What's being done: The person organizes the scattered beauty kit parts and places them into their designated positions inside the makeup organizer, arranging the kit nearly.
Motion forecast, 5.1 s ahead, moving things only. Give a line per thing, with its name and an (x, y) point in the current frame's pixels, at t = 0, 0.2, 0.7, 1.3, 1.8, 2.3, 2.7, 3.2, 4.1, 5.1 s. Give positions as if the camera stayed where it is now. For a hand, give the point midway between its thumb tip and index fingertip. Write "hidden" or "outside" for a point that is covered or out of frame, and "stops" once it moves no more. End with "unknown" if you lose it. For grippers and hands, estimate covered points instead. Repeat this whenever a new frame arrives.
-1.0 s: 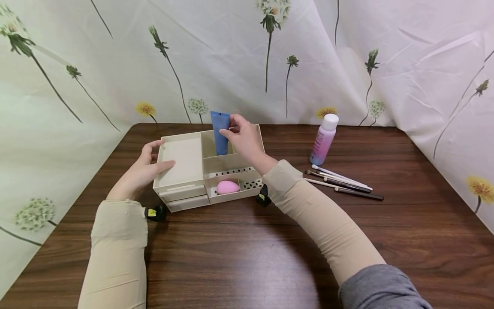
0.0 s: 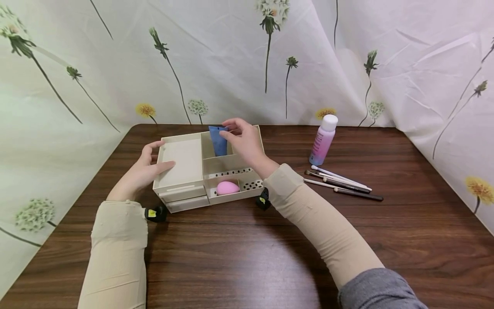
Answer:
right hand: (211, 129) (217, 125) (233, 123) (269, 127) (298, 122) (319, 113) (325, 111) (322, 117) (317, 125) (318, 130)

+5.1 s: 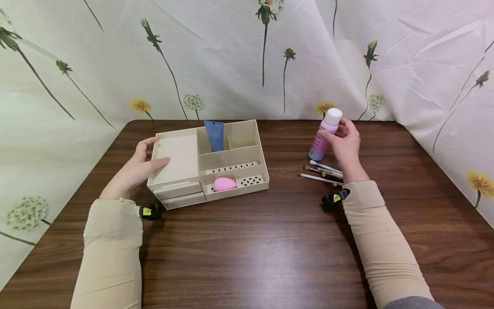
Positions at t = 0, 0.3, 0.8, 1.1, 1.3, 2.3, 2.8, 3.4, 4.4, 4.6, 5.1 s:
pink bottle with white cap: (324, 135) (325, 133) (325, 127) (325, 124) (323, 122) (311, 118) (296, 116) (278, 114) (258, 122) (255, 122) (250, 126)
right hand: (316, 124) (317, 122) (318, 117) (319, 113) (319, 111) (309, 109) (294, 107) (276, 105) (253, 115) (249, 114) (241, 118)

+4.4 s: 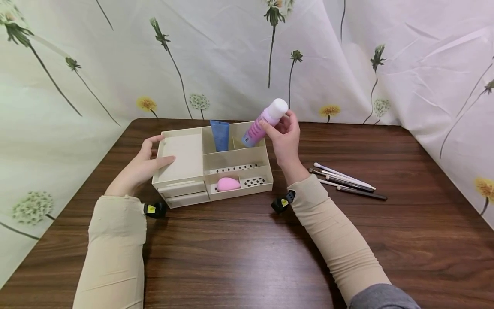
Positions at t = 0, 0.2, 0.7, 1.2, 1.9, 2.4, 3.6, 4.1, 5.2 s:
pink bottle with white cap: (265, 123) (262, 123) (256, 127) (255, 131) stops
right hand: (260, 115) (255, 114) (247, 118) (245, 124) (245, 122) (248, 125) (283, 137) (308, 140) (329, 172)

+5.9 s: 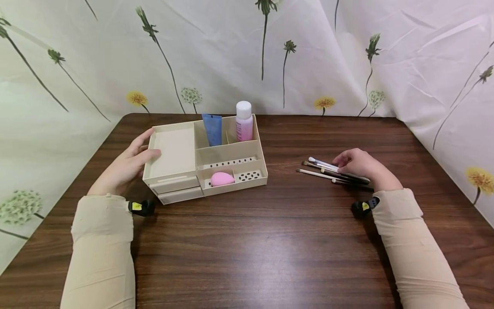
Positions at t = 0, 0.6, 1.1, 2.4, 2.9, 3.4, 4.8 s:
pale lavender makeup brush: (333, 167) (337, 165) (336, 156) (322, 140) (316, 139) (299, 139) (234, 138)
right hand: (325, 167) (326, 167) (324, 158) (311, 141) (303, 140) (284, 141) (222, 137)

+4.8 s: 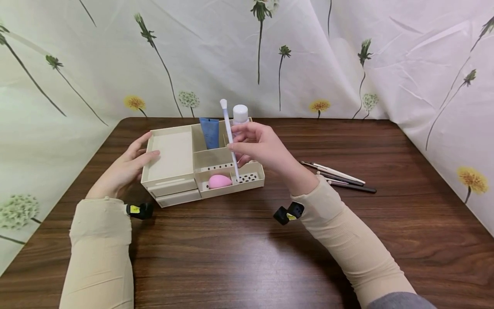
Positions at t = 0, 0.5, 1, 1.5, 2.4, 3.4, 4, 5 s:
pale lavender makeup brush: (231, 141) (210, 138) (190, 138) (175, 141) (162, 156) stops
right hand: (219, 140) (198, 137) (178, 136) (163, 140) (163, 144) (195, 139) (224, 142) (265, 140)

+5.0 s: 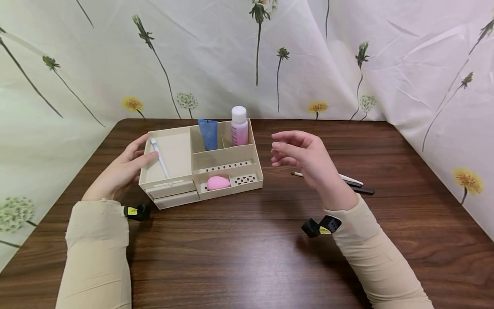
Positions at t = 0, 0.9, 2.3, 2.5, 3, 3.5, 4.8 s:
cream white makeup brush: (349, 179) (349, 179) (349, 179) (349, 179) (349, 179) (349, 179) (329, 163)
right hand: (264, 142) (293, 139) (314, 147) (316, 151) (315, 167) (317, 170) (316, 165)

